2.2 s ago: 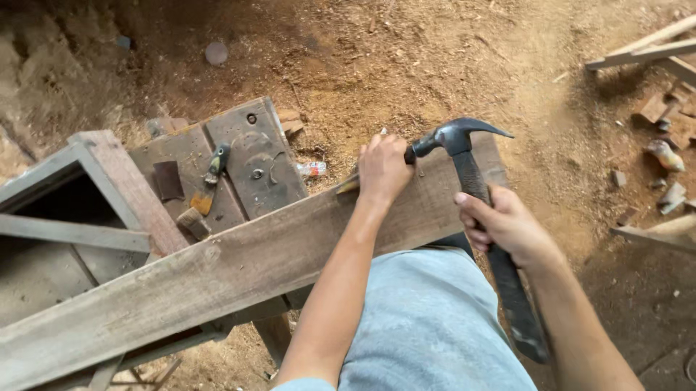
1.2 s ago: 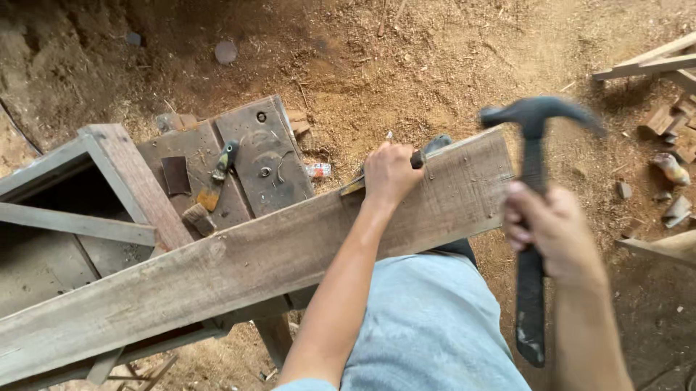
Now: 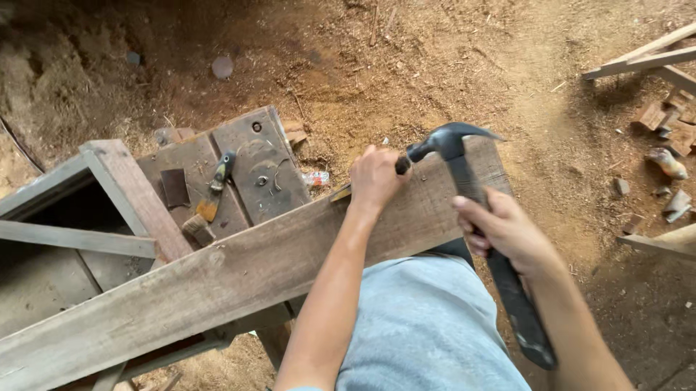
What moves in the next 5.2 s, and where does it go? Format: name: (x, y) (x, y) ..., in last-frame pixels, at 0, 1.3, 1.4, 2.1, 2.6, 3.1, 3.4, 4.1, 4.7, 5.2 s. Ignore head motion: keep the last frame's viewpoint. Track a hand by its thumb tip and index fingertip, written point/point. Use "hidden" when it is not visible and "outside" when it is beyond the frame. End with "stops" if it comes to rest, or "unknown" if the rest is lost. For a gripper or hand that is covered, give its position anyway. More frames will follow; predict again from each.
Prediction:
black claw hammer: (485, 226) (490, 219) (497, 205) (494, 208) (468, 211) (491, 216) (490, 212) (455, 222) (477, 220) (440, 231)
black-handled chisel: (372, 180) (359, 176) (359, 174) (355, 178) (359, 177) (363, 181) (358, 178) (341, 169) (350, 175) (336, 185)
left hand: (412, 161)/(403, 161) (390, 156)/(386, 161) (390, 159)/(383, 161) (402, 165)/(382, 158) (412, 173)/(383, 154) (409, 175)/(389, 165) (397, 176)/(385, 159) (383, 179)/(366, 161) (377, 182)/(374, 160) (356, 186)/(353, 169)
right hand: (465, 199)/(476, 212) (455, 194)/(466, 209) (458, 185)/(469, 203) (460, 189)/(471, 201) (437, 191)/(451, 204) (468, 191)/(470, 203) (462, 188)/(467, 202) (431, 200)/(442, 212) (440, 198)/(453, 216) (418, 205)/(432, 222)

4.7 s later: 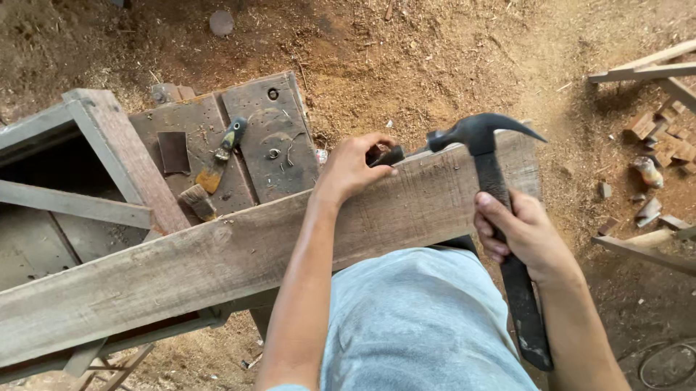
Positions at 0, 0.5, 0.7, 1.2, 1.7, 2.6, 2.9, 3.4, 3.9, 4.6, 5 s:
black claw hammer: (503, 223) (462, 231) (465, 233) (519, 242) (564, 240) (523, 204) (475, 219) (437, 212) (454, 223) (516, 223) (516, 207)
black-handled chisel: (364, 166) (350, 175) (320, 177) (292, 121) (365, 132) (347, 175) (349, 169) (338, 167) (327, 182) (394, 162) (369, 161)
left hand: (393, 175)/(391, 153) (371, 177)/(369, 159) (346, 179)/(341, 157) (324, 113)/(307, 101) (396, 113)/(389, 112) (366, 161)/(363, 174) (367, 151)/(368, 161) (358, 144)/(355, 155) (352, 156)/(352, 162) (416, 129)/(418, 142) (395, 141)/(387, 149)
right hand: (468, 198)/(478, 217) (442, 203)/(454, 222) (434, 208)/(444, 221) (493, 212)/(497, 227) (545, 219)/(549, 234) (490, 189)/(498, 198) (440, 201)/(452, 211) (412, 196)/(428, 209) (423, 202)/(436, 219) (506, 182)/(493, 204) (485, 189)/(495, 211)

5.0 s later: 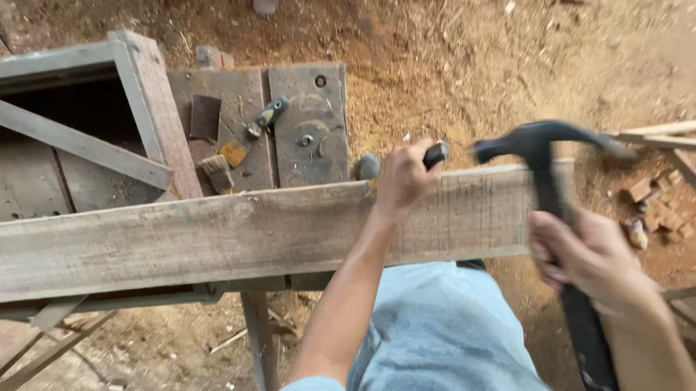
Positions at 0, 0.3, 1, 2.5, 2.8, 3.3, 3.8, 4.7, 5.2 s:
black claw hammer: (561, 241) (550, 230) (495, 237) (605, 209) (594, 220) (595, 224) (515, 251) (581, 231) (631, 260)
black-handled chisel: (410, 169) (395, 166) (377, 174) (402, 177) (405, 166) (400, 172) (398, 172) (407, 158) (442, 170)
left hand: (442, 155)/(430, 161) (420, 144)/(417, 150) (397, 141)/(397, 159) (422, 160)/(422, 162) (427, 159)/(423, 160) (421, 157)/(420, 163) (422, 156)/(419, 169) (433, 143)/(431, 147) (474, 146)/(467, 160)
right hand: (534, 219)/(537, 241) (527, 211)/(524, 227) (469, 217)/(482, 238) (569, 204)/(570, 215) (555, 214)/(557, 228) (555, 212)/(559, 227) (493, 232)/(506, 246) (557, 223)/(551, 227) (600, 244)/(598, 247)

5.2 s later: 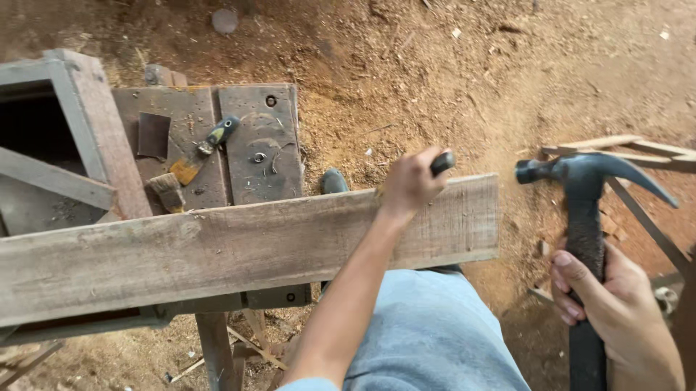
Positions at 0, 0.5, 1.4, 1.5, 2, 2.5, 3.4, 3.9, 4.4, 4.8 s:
black claw hammer: (585, 268) (528, 254) (501, 214) (456, 220) (471, 208) (495, 203) (504, 218) (493, 221) (481, 227) (495, 208)
black-handled chisel: (415, 177) (381, 179) (357, 164) (356, 167) (357, 179) (356, 175) (353, 175) (336, 174) (366, 168) (373, 173)
left hand: (446, 155)/(440, 168) (405, 155)/(401, 164) (379, 147)/(376, 156) (378, 150)/(379, 152) (381, 159)/(380, 152) (377, 158)/(376, 156) (378, 157)/(376, 166) (360, 153)/(359, 152) (393, 152)/(389, 159) (395, 157)/(392, 164)
right hand: (558, 253)/(556, 256) (499, 229)/(504, 242) (460, 198)/(467, 211) (434, 201)/(446, 213) (447, 191)/(450, 203) (458, 193)/(464, 200) (478, 193)/(479, 202) (471, 209)/(472, 213) (450, 217)/(459, 227) (462, 196)/(468, 203)

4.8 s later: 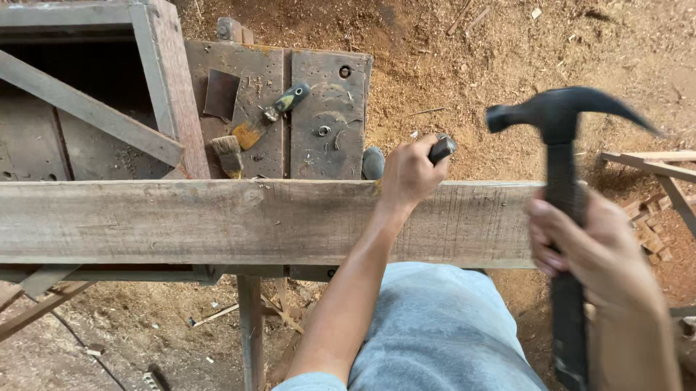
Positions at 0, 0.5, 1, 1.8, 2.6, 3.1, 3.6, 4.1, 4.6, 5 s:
black claw hammer: (564, 223) (593, 233) (540, 243) (531, 243) (555, 252) (547, 260) (572, 254) (530, 240) (529, 238) (516, 232)
black-handled chisel: (418, 166) (413, 164) (412, 165) (410, 164) (407, 174) (401, 173) (396, 173) (389, 169) (384, 177) (386, 177)
left hand: (444, 152)/(440, 159) (440, 153)/(435, 156) (436, 158)/(437, 158) (437, 153)/(434, 153) (446, 161)/(438, 162) (431, 171)/(429, 175) (427, 164)/(424, 159) (417, 152)/(410, 166) (417, 160)/(414, 162) (416, 162)/(416, 152)
right hand: (528, 205)/(532, 213) (550, 218)/(548, 221) (511, 224)/(519, 240) (510, 225)/(517, 241) (526, 229)/(532, 243) (525, 252)/(528, 261) (529, 235)/(530, 253) (515, 220)/(518, 235) (505, 220)/(509, 230) (491, 219)/(495, 229)

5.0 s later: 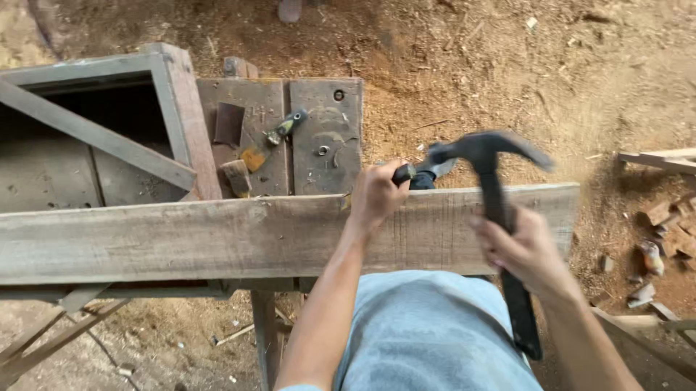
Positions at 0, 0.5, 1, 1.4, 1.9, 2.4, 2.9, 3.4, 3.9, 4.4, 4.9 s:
black claw hammer: (500, 228) (524, 205) (489, 220) (492, 227) (546, 214) (516, 221) (485, 221) (530, 239) (546, 255) (509, 238) (507, 240)
left hand: (408, 170)/(407, 160) (404, 174)/(406, 168) (409, 175)/(412, 176) (409, 176)/(413, 172) (403, 164)/(403, 161) (405, 167)/(402, 168) (412, 178)/(411, 171) (409, 175)/(409, 176) (415, 181)/(412, 172) (420, 173)/(419, 173) (422, 174)/(421, 166)
right hand: (475, 216)/(481, 226) (488, 210)/(487, 216) (471, 225)/(488, 240) (471, 226)/(486, 243) (505, 208)/(517, 229) (485, 218)/(487, 226) (470, 223)/(475, 231) (507, 235)/(505, 238) (514, 244)/(516, 256) (488, 232)/(498, 249) (486, 231)/(500, 248)

